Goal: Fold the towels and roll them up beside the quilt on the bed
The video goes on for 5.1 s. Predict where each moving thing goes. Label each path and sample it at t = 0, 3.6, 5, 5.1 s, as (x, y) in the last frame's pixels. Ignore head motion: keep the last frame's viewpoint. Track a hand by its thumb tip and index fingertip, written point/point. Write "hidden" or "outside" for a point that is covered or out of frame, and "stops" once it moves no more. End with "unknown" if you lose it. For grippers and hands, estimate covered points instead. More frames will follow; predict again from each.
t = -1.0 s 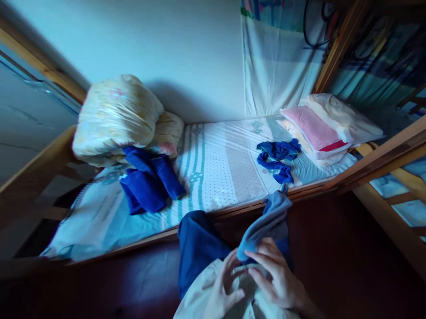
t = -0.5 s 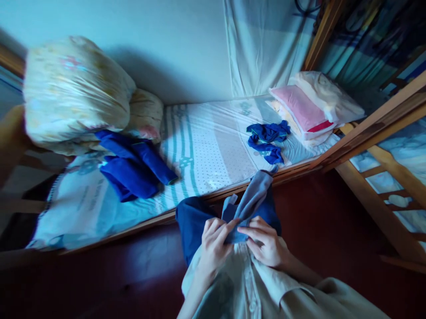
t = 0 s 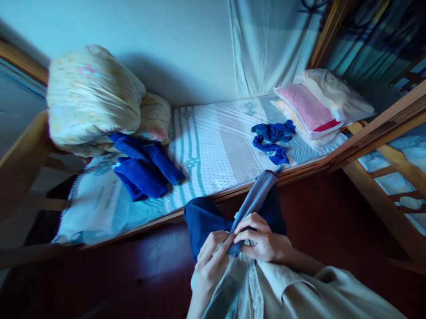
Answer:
gray-blue towel: (250, 206) (221, 160) (227, 161) (228, 160)
right hand: (234, 242)/(233, 243) (275, 123)/(272, 124) (275, 165)/(271, 166) (274, 165)/(270, 164)

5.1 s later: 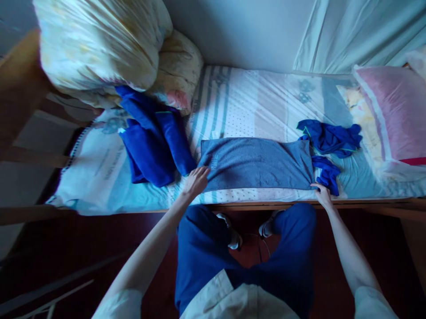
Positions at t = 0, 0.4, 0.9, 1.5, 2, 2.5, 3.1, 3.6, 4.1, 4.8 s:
left hand: (203, 178)/(210, 172) (198, 172)/(197, 165) (238, 177)/(238, 165) (237, 177)/(237, 166) (237, 176)/(237, 166) (237, 176)/(236, 166) (219, 189)/(221, 181) (200, 191)/(206, 188) (199, 196)/(200, 195) (236, 177)/(232, 165)
right hand: (314, 189)/(308, 185) (312, 177)/(308, 171) (314, 159)/(315, 151) (318, 142)/(322, 139) (305, 136)/(310, 130) (294, 187)/(290, 177) (305, 185)/(300, 181) (308, 187)/(302, 184) (302, 183)/(302, 183) (251, 179)/(250, 167)

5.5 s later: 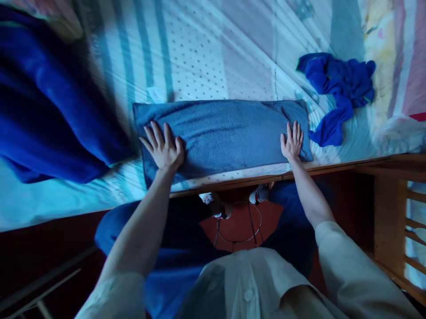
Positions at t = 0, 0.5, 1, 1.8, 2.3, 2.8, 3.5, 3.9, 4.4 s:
gray-blue towel: (226, 137) (220, 137) (219, 136) (217, 138) (221, 138) (220, 137) (220, 137) (220, 137) (241, 135)
left hand: (181, 138)/(167, 125) (195, 153)/(182, 139) (197, 153)/(183, 138) (195, 153)/(182, 138) (196, 154)/(182, 139) (196, 154)/(182, 138) (196, 154)/(181, 138) (196, 153)/(183, 138) (178, 133)/(180, 135)
right hand: (282, 135)/(287, 122) (296, 116)/(298, 111) (299, 96)/(300, 96) (310, 135)/(311, 131) (309, 155)/(308, 156) (331, 138)/(329, 135) (294, 141)/(298, 129) (292, 123)/(299, 114) (290, 115)/(298, 104)

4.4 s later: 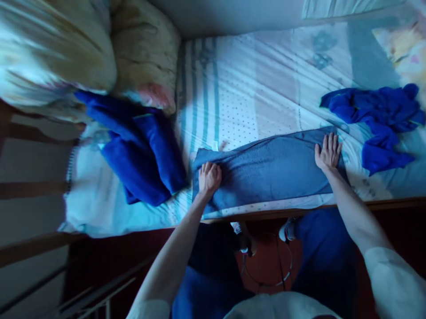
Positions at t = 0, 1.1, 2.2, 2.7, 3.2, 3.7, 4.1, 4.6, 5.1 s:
gray-blue towel: (268, 170) (265, 167) (273, 170) (272, 175) (276, 171) (280, 168) (281, 168) (279, 171) (288, 193)
left hand: (218, 167)/(219, 168) (205, 149)/(207, 147) (236, 176)/(229, 163) (262, 195)/(254, 175) (263, 170)/(260, 168) (268, 145)/(268, 137) (264, 140)/(266, 135) (263, 144)/(265, 143) (260, 137)/(260, 134)
right hand: (317, 145)/(324, 133) (315, 143)/(322, 128) (314, 146)/(322, 136) (262, 202)/(260, 204) (268, 191)/(267, 196) (268, 195)/(267, 198) (268, 195)/(267, 199) (268, 194)/(267, 200) (280, 214)/(276, 220)

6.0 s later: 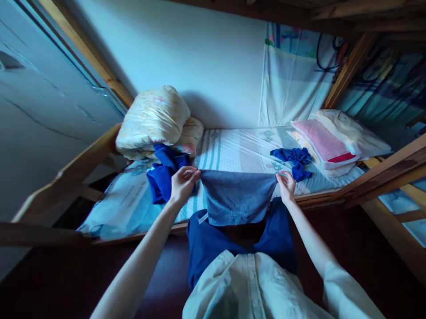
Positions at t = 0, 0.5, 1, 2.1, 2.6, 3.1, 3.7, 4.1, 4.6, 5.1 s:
gray-blue towel: (238, 196) (241, 188) (237, 206) (234, 157) (238, 184) stops
left hand: (202, 170)/(196, 171) (203, 178)/(201, 173) (194, 194)/(192, 191) (210, 166)/(209, 166) (220, 205)/(221, 203) (216, 203)/(218, 201) (247, 201)/(251, 199) (258, 199)/(263, 197) stops
right hand: (275, 173)/(278, 173) (276, 168)/(278, 166) (279, 189)/(280, 185) (260, 168)/(259, 168) (260, 199)/(257, 199) (260, 197)/(259, 199) (255, 183)/(254, 183) (251, 175)/(251, 174) (250, 169)/(250, 167) (252, 167)/(252, 164)

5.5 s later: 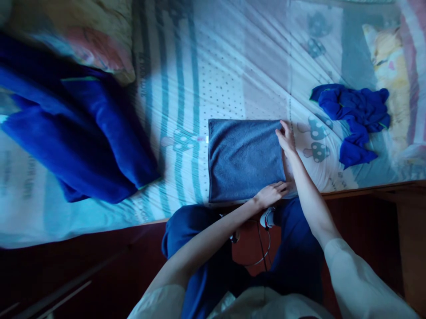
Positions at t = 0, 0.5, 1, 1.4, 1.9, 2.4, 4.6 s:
gray-blue towel: (245, 160) (246, 159) (245, 159) (246, 158) (246, 157) (246, 157) (247, 174)
left hand: (280, 193)/(288, 193) (210, 130)/(215, 124) (206, 118)/(208, 118) (223, 132)/(223, 123) (225, 144)/(218, 129) (229, 168)/(227, 154) unknown
right hand: (274, 127)/(277, 117) (270, 135)/(274, 123) (267, 136)/(270, 123) (261, 138)/(263, 122) (260, 138)/(263, 123) (257, 151)/(261, 137) (281, 195)/(284, 196)

